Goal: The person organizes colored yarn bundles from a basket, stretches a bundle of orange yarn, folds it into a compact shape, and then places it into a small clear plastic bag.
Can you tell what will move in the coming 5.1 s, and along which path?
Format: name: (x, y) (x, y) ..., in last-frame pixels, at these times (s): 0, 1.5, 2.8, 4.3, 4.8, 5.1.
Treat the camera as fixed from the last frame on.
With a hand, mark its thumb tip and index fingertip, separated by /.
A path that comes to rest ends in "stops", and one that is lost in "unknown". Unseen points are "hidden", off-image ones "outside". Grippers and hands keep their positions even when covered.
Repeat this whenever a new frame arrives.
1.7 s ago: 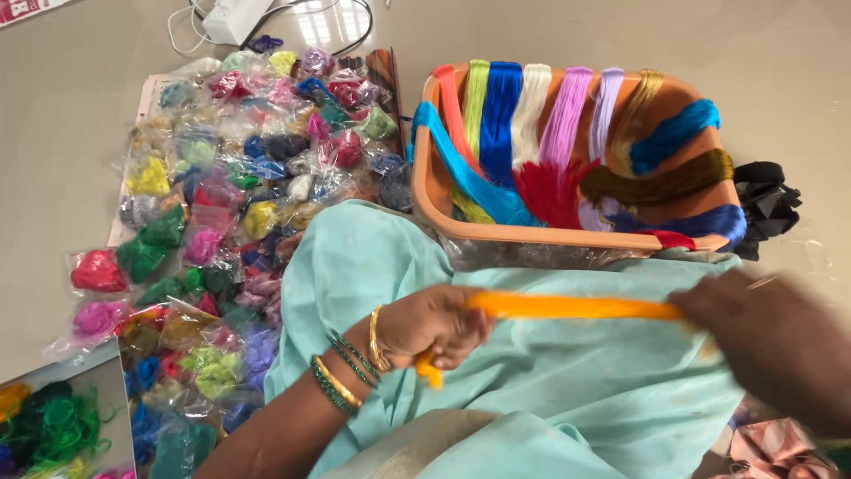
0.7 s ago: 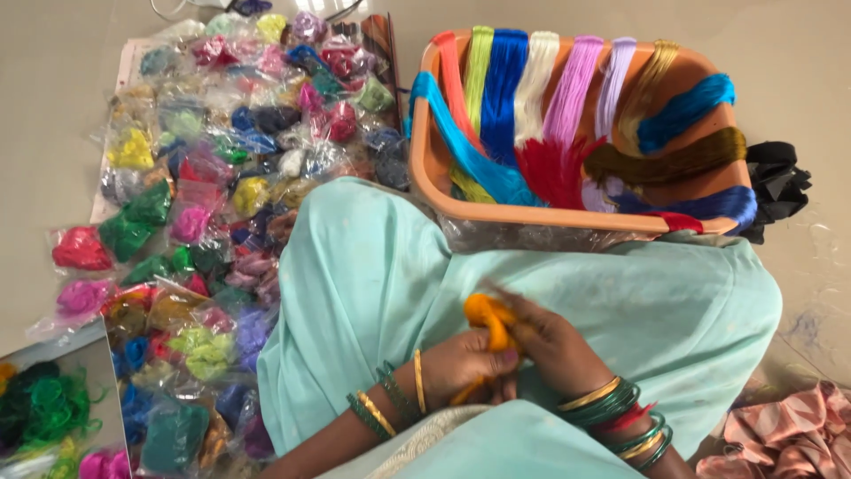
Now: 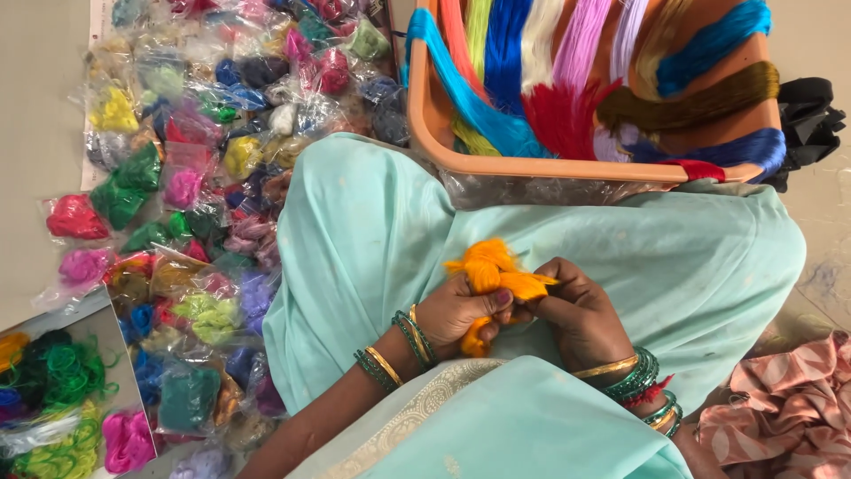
orange yarn bundle: (489, 279) (503, 283) (498, 291) (485, 269) (554, 279) (528, 313)
left hand: (505, 294)/(514, 300) (502, 289)/(504, 267) (485, 273)/(511, 276) (461, 232)/(471, 239) (583, 286)/(566, 262) (517, 221)/(521, 213)
right hand: (535, 307)/(527, 285) (526, 299)/(519, 279) (533, 286)/(530, 262) (504, 318)/(491, 289) (575, 253)/(571, 243) (480, 337)/(477, 327)

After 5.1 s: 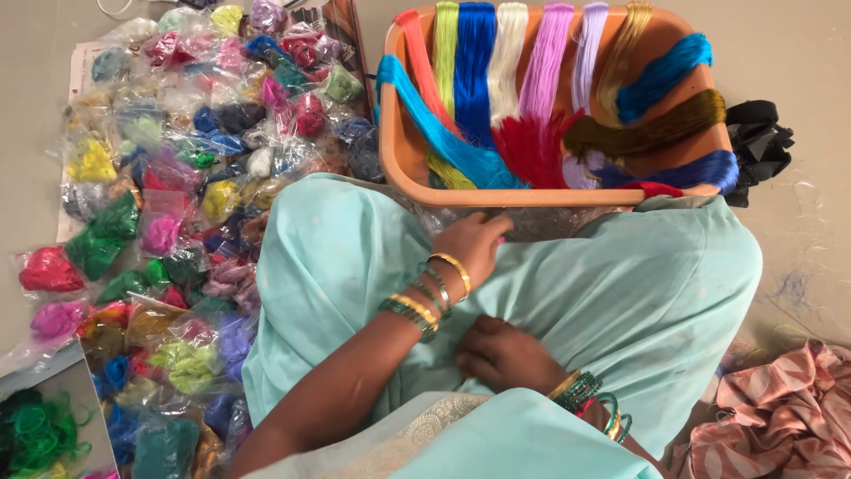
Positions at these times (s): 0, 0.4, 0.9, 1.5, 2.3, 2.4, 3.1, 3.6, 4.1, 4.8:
orange yarn bundle: (515, 326) (489, 365) (547, 321) (529, 331) (523, 331) (525, 331) (522, 283) (507, 307) (516, 315) (516, 312)
small clear plastic bag: hidden hidden (518, 228) (482, 278) (500, 284) (500, 284) (515, 313) (500, 303) (512, 311) (516, 307)
left hand: (498, 237)/(502, 229) (510, 234)/(490, 234) (492, 235)/(484, 238) (457, 278)/(454, 278) (480, 304)/(489, 292) (480, 301)/(495, 293) (530, 332)/(531, 309) (496, 329)/(514, 289) stops
right hand: (470, 354)/(467, 344) (484, 384)/(482, 366) (535, 310)/(538, 293) (511, 339)/(501, 296) (524, 339)/(514, 301) (526, 340)/(514, 300) (541, 283)/(544, 269) (532, 338)/(520, 310) (522, 336)/(516, 306) (515, 331)/(515, 301)

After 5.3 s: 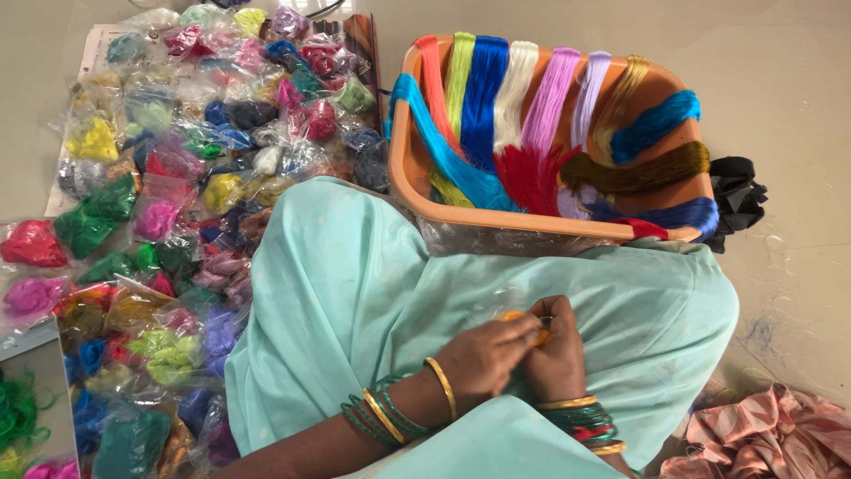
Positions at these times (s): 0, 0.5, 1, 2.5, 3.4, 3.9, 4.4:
orange yarn bundle: (524, 327) (506, 311) (490, 327) (499, 351) hidden hidden hidden
small clear plastic bag: (516, 317) (506, 313) (506, 337) (498, 344) (244, 347) hidden hidden
left hand: (508, 364)/(536, 331) (490, 333)/(510, 293) (517, 351)/(523, 322) (473, 305)/(477, 313) (225, 361)/(246, 332) unknown
right hand: (519, 330)/(534, 313) (520, 348)/(516, 319) (523, 371)/(518, 359) (545, 328)/(529, 324) (615, 302)/(626, 275) (611, 298)/(627, 263) (612, 294)/(626, 261)

